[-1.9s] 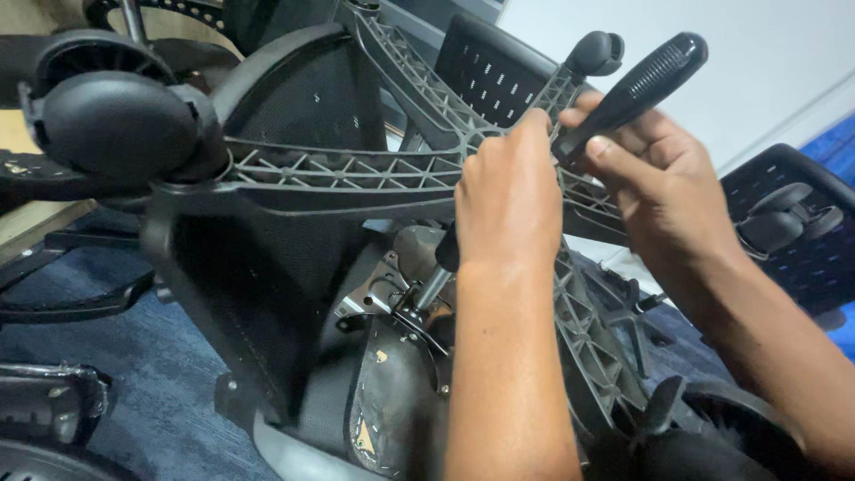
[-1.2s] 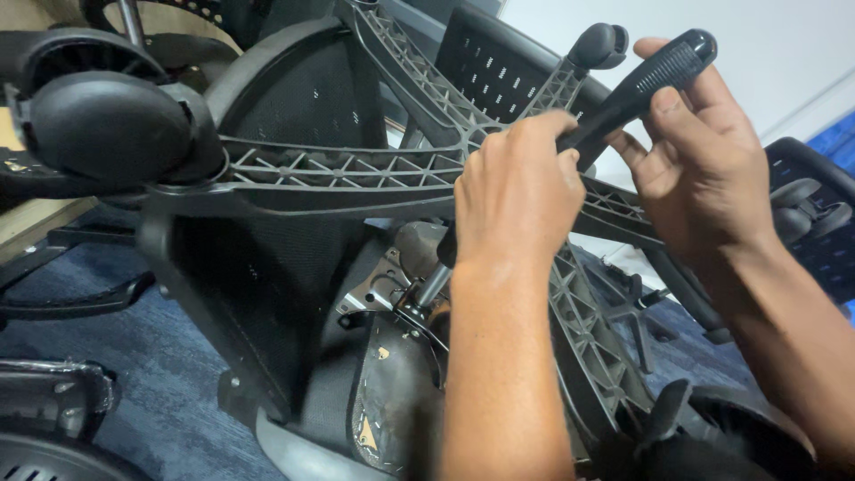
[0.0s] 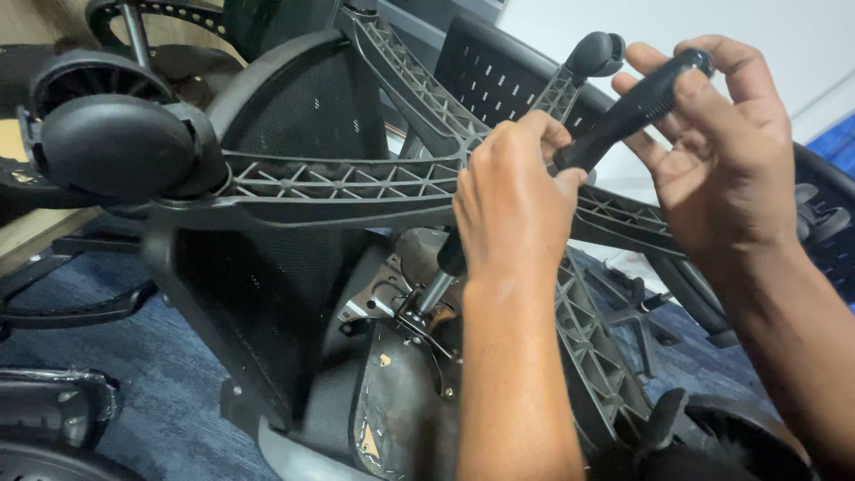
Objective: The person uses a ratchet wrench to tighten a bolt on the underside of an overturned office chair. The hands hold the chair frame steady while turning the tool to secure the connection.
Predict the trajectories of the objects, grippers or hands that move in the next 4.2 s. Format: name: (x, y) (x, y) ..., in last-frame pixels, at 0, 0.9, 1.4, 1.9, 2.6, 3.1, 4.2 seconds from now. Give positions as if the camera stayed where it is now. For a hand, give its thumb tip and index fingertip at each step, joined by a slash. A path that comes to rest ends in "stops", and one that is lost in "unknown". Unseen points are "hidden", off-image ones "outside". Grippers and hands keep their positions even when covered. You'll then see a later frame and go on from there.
left hand: (579, 174)/(560, 146) (573, 162)/(568, 132) (577, 163)/(559, 135) (572, 160)/(563, 122) (579, 168)/(579, 132) (575, 167)/(575, 136) (579, 171)/(562, 142)
right hand: (686, 92)/(694, 56) (666, 98)/(674, 73) (658, 95)/(654, 76) (657, 96)/(650, 65) (666, 97)/(679, 71) (672, 90)/(684, 58) (675, 94)/(664, 71)

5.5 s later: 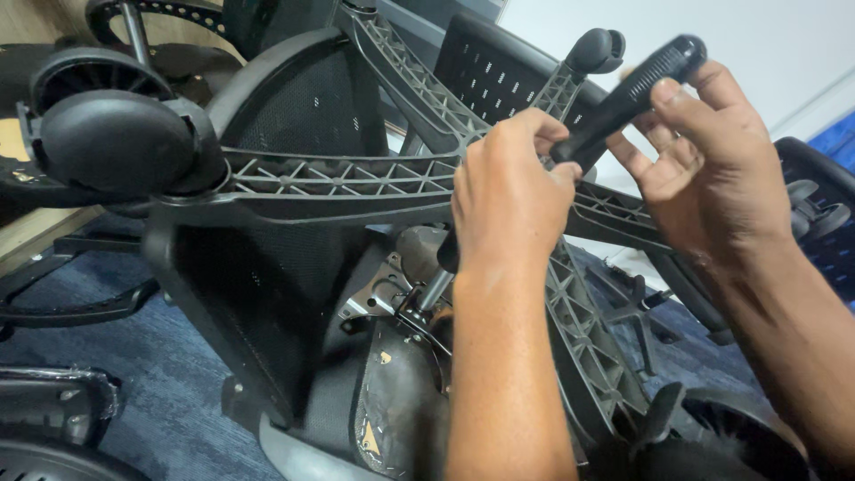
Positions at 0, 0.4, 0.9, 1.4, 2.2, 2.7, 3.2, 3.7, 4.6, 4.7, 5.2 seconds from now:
right hand: (666, 99)/(667, 76) (673, 94)/(670, 71) (676, 101)/(669, 66) (669, 86)/(664, 65) (668, 90)/(660, 62) (663, 87)/(660, 65) (667, 80)/(662, 57) (671, 89)/(665, 59) (666, 87)/(658, 65) (671, 88)/(661, 67) (675, 83)/(658, 63)

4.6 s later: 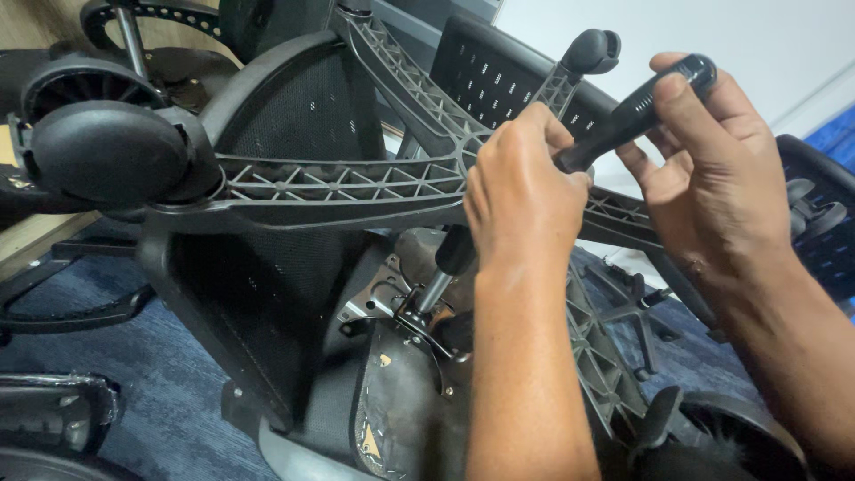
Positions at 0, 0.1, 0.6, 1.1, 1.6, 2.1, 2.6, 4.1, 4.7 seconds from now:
left hand: (578, 178)/(558, 145) (574, 172)/(552, 138) (586, 167)/(562, 135) (585, 167)/(569, 135) (584, 167)/(571, 135) (582, 166)/(573, 137) (592, 171)/(568, 142) (590, 168)/(582, 138) (582, 162)/(581, 137)
right hand: (667, 91)/(659, 69) (672, 92)/(662, 71) (675, 87)/(659, 66) (685, 90)/(657, 72) (680, 88)/(659, 73) (683, 95)/(680, 83) (670, 90)/(673, 76) (668, 109)/(679, 77) (667, 95)/(659, 72)

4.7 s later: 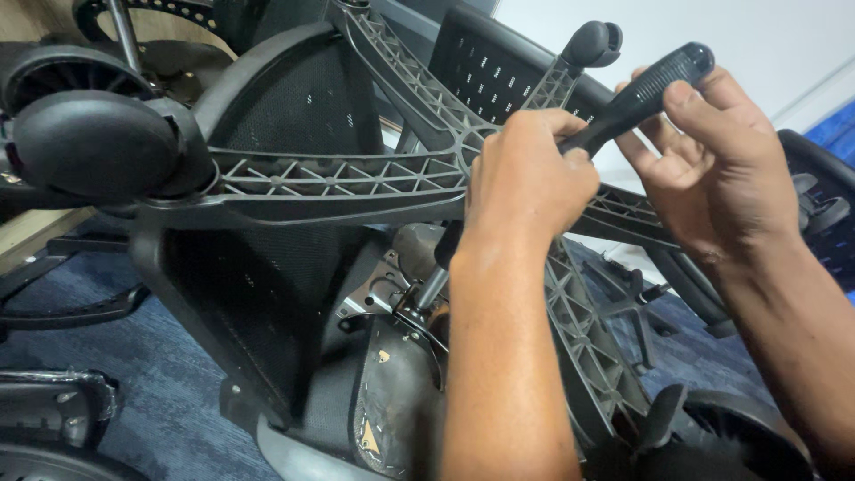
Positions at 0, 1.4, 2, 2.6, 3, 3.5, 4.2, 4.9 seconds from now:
left hand: (581, 156)/(581, 131) (589, 165)/(578, 133) (581, 166)/(577, 136) (594, 169)/(570, 154) (594, 170)/(575, 138) (577, 149)/(574, 125) (579, 164)/(565, 133) (585, 166)/(567, 127)
right hand: (668, 88)/(660, 65) (669, 100)/(672, 68) (690, 83)/(690, 64) (681, 76)/(683, 53) (680, 78)/(664, 61) (678, 95)/(665, 45) (673, 79)/(657, 52) (675, 80)/(653, 49)

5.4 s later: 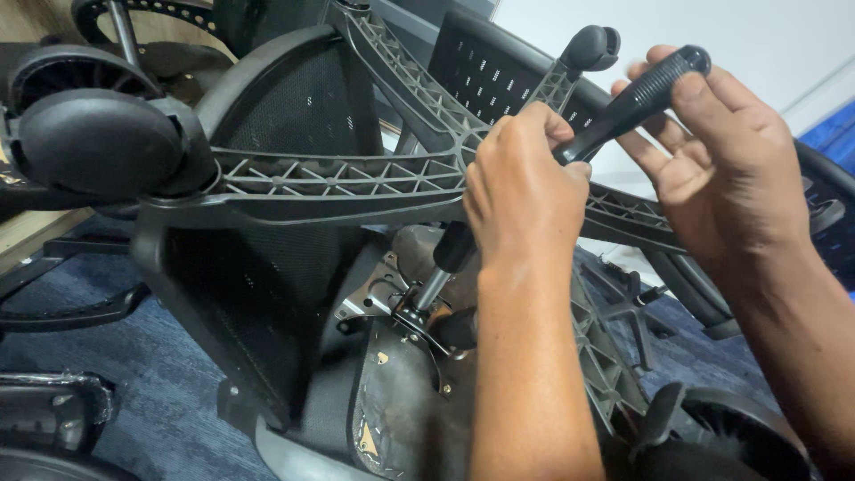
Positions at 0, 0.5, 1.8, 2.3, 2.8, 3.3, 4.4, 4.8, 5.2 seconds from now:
right hand: (690, 89)/(661, 62) (690, 85)/(680, 57) (695, 72)/(701, 49) (686, 82)/(711, 55) (693, 86)/(697, 49) (686, 85)/(693, 43) (691, 84)/(705, 55) (688, 98)/(700, 57) (685, 102)/(690, 39)

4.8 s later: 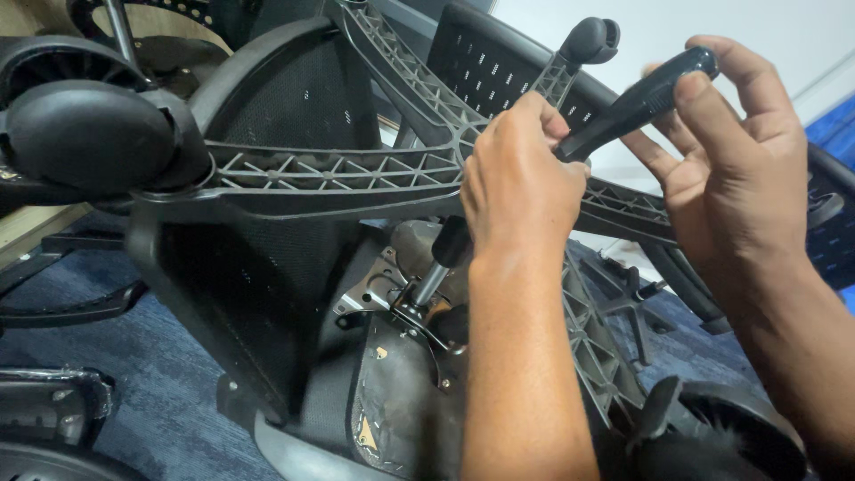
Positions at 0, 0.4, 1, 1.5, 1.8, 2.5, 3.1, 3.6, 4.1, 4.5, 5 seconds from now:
black-handled wrench tool: (633, 107) (628, 101) (629, 101) (633, 103) (635, 110) (634, 107) (639, 113) (642, 129) (650, 146) (664, 135) (644, 120)
left hand: (578, 172)/(554, 134) (579, 165)/(562, 132) (583, 161)/(570, 134) (584, 156)/(579, 130) (588, 162)/(567, 128) (581, 161)/(573, 141) (591, 154)/(583, 148) (602, 173)/(578, 163) (602, 192)/(576, 169) (605, 172)/(584, 142) (596, 172)/(577, 141)
right hand: (690, 93)/(702, 51) (687, 97)/(693, 33) (666, 102)/(666, 65) (686, 92)/(704, 38) (680, 93)/(690, 42) (688, 99)/(685, 68) (688, 106)/(691, 78) (683, 112)/(691, 93) (681, 129)/(691, 111) (707, 112)/(706, 92) (679, 133)/(686, 92)

